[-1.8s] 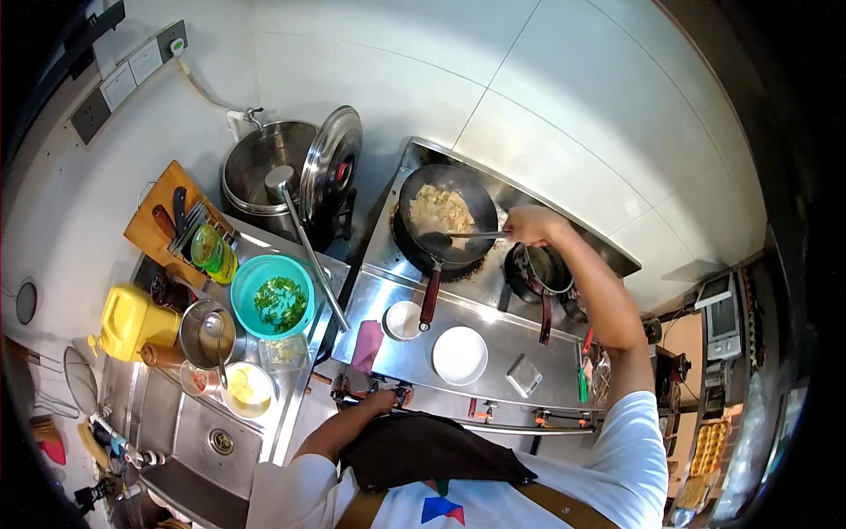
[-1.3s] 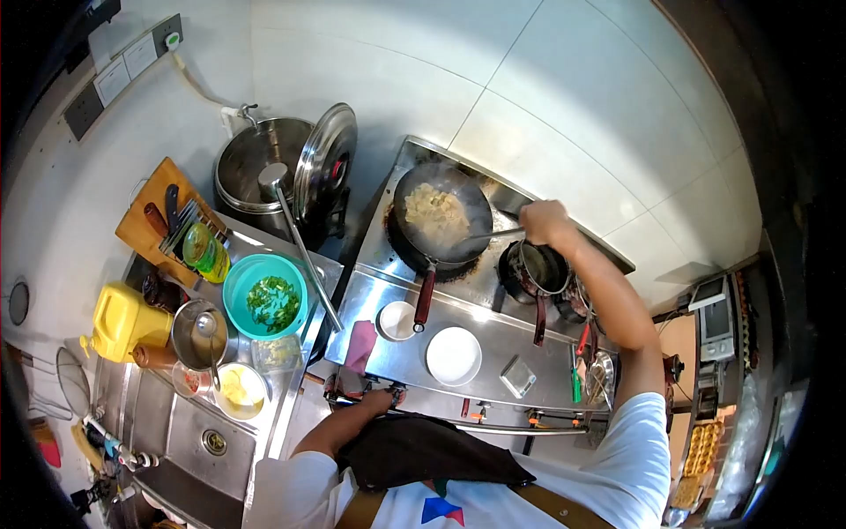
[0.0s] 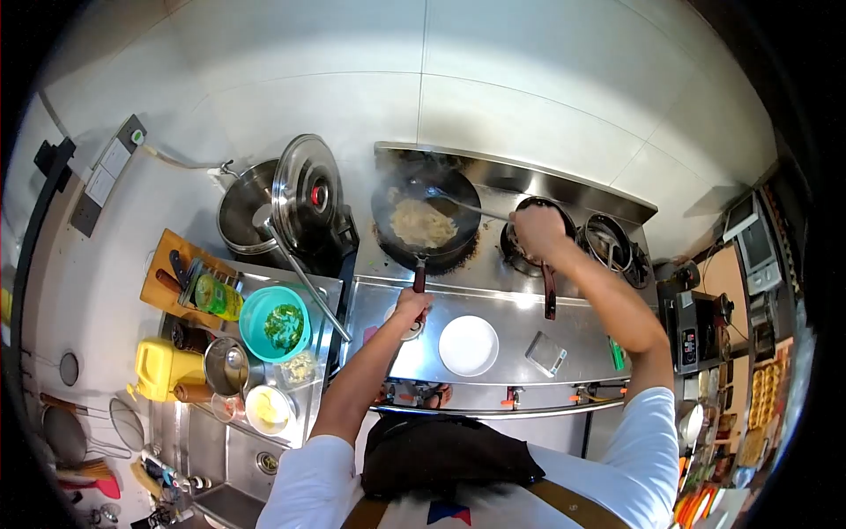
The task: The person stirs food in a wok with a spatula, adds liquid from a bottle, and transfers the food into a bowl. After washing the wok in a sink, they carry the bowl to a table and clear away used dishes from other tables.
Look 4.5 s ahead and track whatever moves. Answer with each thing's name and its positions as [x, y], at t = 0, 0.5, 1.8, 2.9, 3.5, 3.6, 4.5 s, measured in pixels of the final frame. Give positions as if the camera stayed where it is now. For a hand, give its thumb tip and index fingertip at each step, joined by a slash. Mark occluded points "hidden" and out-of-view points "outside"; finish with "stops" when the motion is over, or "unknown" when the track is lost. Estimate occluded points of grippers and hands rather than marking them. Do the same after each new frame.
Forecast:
black wok with red handle: [426, 212] [431, 228] [448, 304] [423, 249] stops
long metal spatula: [476, 209] [494, 250] [488, 362] [497, 384] [505, 383] [506, 384] [503, 348]
left hand: [435, 296]/[428, 301] [429, 337]/[425, 340] [388, 393]/[380, 390] [380, 344]/[378, 346] [382, 342]/[380, 345] [381, 345]/[379, 348] [381, 351]/[378, 353]
right hand: [525, 233]/[521, 228] [534, 251]/[530, 252] [514, 417]/[516, 406] [526, 407]/[526, 409] [547, 399]/[547, 397] [541, 422]/[545, 422] [520, 406]/[524, 396]

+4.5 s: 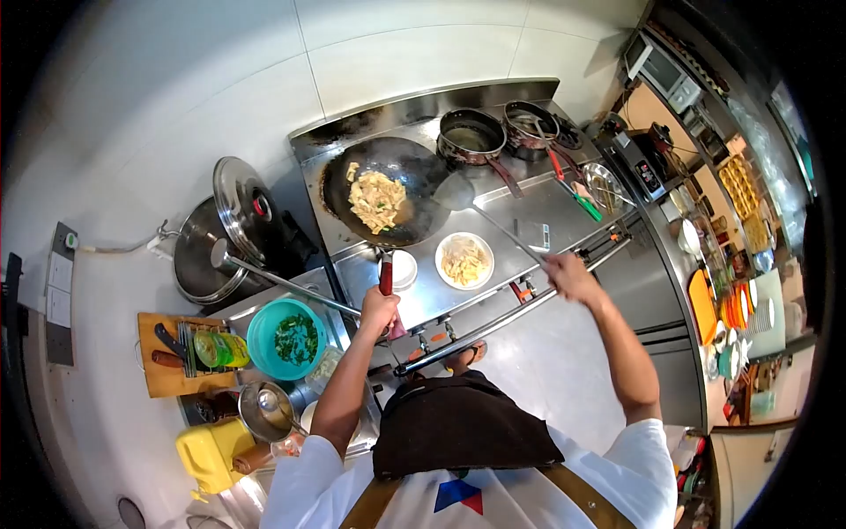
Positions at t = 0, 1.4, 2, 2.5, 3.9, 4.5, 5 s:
black wok with red handle: [387, 193] [397, 194] [408, 196] [389, 188] stops
long metal spatula: [500, 227] [442, 213] [474, 220] [527, 264] [509, 283] [512, 286] [507, 281]
right hand: [545, 265]/[541, 259] [490, 218]/[485, 216] [524, 242]/[517, 237] [578, 287]/[571, 281] [543, 337]/[544, 325] [535, 337]/[535, 321] [531, 344]/[531, 326]

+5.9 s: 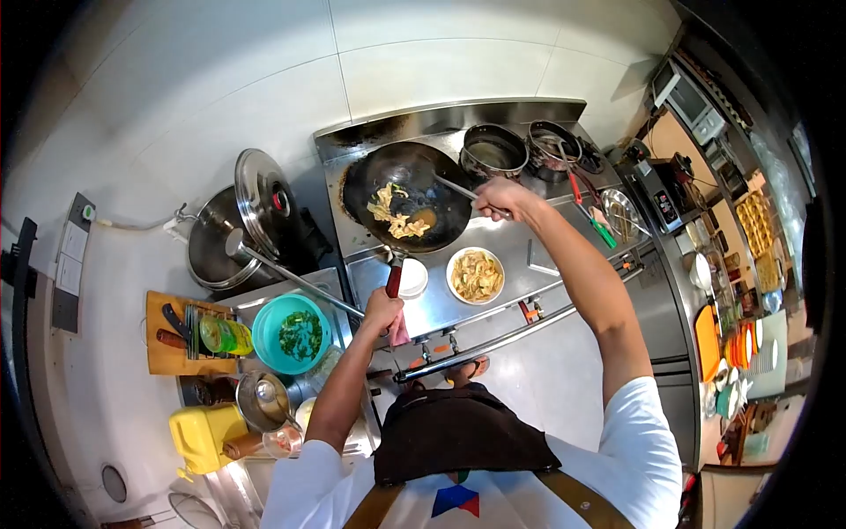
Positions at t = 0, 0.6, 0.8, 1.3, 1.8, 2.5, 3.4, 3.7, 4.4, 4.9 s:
black wok with red handle: [410, 197] [410, 197] [411, 197] [418, 203] [440, 217] [442, 233] [454, 230] [454, 226] [455, 224] [450, 221]
long metal spatula: [455, 188] [446, 190] [441, 212] [469, 227] [517, 237] [537, 258] [540, 288] [528, 267] [543, 288] [551, 282]
left hand: [398, 301]/[398, 302] [396, 302]/[395, 302] [396, 302]/[395, 303] [399, 312]/[394, 313] [429, 342]/[426, 338] [452, 361]/[440, 356] [457, 354]/[444, 349] [455, 350]/[443, 346] [452, 347]/[440, 343] [445, 348]/[430, 338]
right hand: [477, 206]/[473, 208] [501, 219]/[486, 206] [483, 247]/[469, 224] [522, 250]/[508, 233] [573, 232]/[552, 225] [583, 272]/[565, 257] [575, 320]/[566, 301] [564, 297]/[555, 282] [581, 311]/[572, 296] [592, 303]/[581, 289]

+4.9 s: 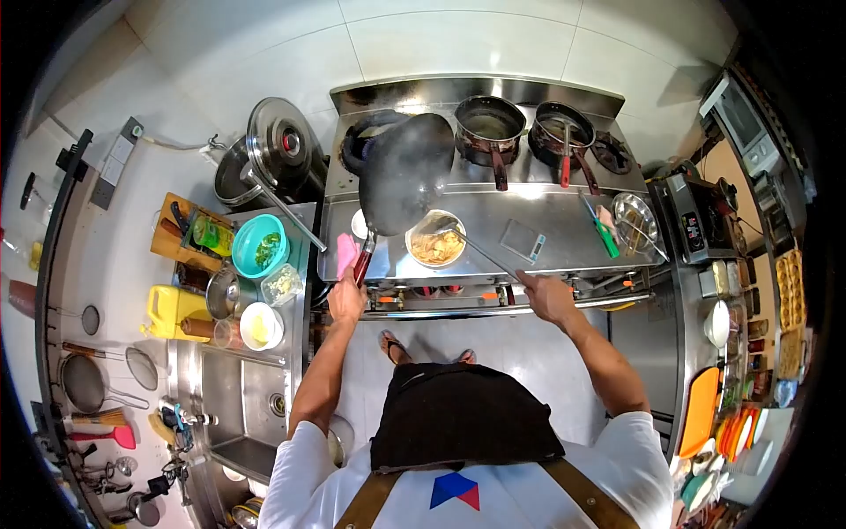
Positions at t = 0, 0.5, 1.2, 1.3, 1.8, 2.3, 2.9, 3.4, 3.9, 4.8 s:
black wok with red handle: [407, 175] [357, 176] [250, 258] [233, 289] [224, 431] [242, 405] [220, 407] [243, 405] [248, 405] [228, 416]
long metal spatula: [481, 253] [479, 264] [450, 265] [411, 265] [251, 375] [233, 415] [239, 424] [223, 401] [232, 412] [250, 430]
left hand: [361, 287]/[350, 274] [345, 304]/[338, 301] [299, 392]/[294, 392] [286, 421]/[281, 421] [263, 491]/[264, 502] [261, 444]/[259, 444] [223, 438]/[224, 437] [291, 448]/[296, 452] [297, 454]/[299, 456] [236, 418]/[234, 411]
right hand: [528, 292]/[519, 272] [524, 313]/[517, 293] [481, 325]/[481, 307] [448, 335]/[447, 318] [312, 417]/[313, 411] [254, 420]/[259, 418] [248, 422]/[252, 423] [228, 401]/[228, 398] [239, 370]/[238, 367] [222, 420]/[223, 420]

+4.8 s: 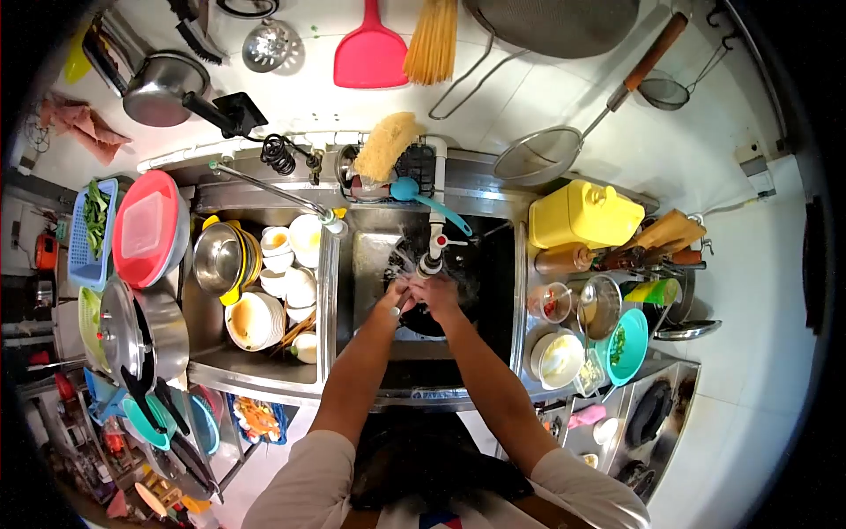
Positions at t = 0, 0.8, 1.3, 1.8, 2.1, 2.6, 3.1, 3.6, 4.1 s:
long metal spatula: [400, 299] [395, 330] [400, 343] [400, 341] [403, 349] [387, 345] [372, 345] [367, 333] [367, 332]
bamboo wok brush: [432, 40] outside [478, 289] [438, 320] [459, 293] [476, 306] [474, 320] [486, 307] [476, 318]
left hand: [413, 271]/[425, 272] [389, 359]/[390, 353] [386, 373]/[386, 364] [387, 380]/[383, 370] [383, 378]/[384, 377] [371, 383]/[371, 399] [357, 394]/[358, 405] [350, 387]/[353, 398] [348, 393]/[350, 402]
right hand: [422, 276]/[420, 272] outside [494, 261]/[505, 256] [437, 345]/[438, 336] [455, 323]/[460, 323] [466, 342]/[471, 324] [471, 339]/[474, 321] [483, 332]/[490, 312] [471, 338]/[478, 320]

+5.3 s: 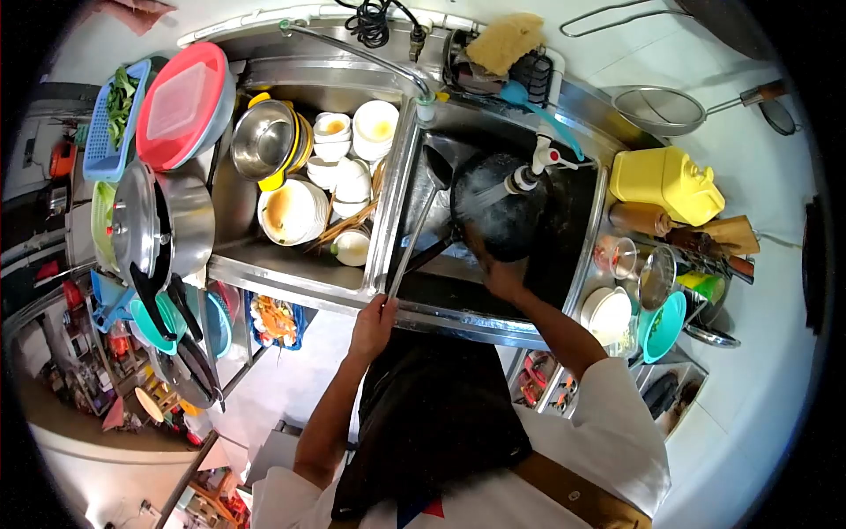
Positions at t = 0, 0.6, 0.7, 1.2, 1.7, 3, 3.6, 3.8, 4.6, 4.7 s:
long metal spatula: [418, 227] [418, 229] [421, 228] [426, 229] [429, 225] [438, 233] [439, 247] [438, 249] [451, 250] [454, 238]
bamboo wok brush: [478, 247] [475, 228] [496, 185] [521, 206] [527, 227] [513, 211] [486, 223] [537, 237] [508, 252] [523, 248]
left hand: [393, 301]/[390, 309] [396, 295]/[392, 306] [398, 294]/[393, 306] [402, 294]/[395, 304] [404, 290]/[397, 300] [412, 292]/[403, 302] [417, 297]/[406, 304] [412, 299]/[401, 306] [431, 283]/[416, 286] [433, 273]/[422, 271]
right hand: [489, 264]/[489, 249] [481, 248]/[481, 245] [498, 227]/[500, 225] [510, 232]/[515, 228] [512, 251]/[519, 233] [501, 247]/[504, 233] [493, 243]/[494, 232] [523, 262]/[529, 238] [510, 258]/[512, 254] [533, 266]/[537, 265]

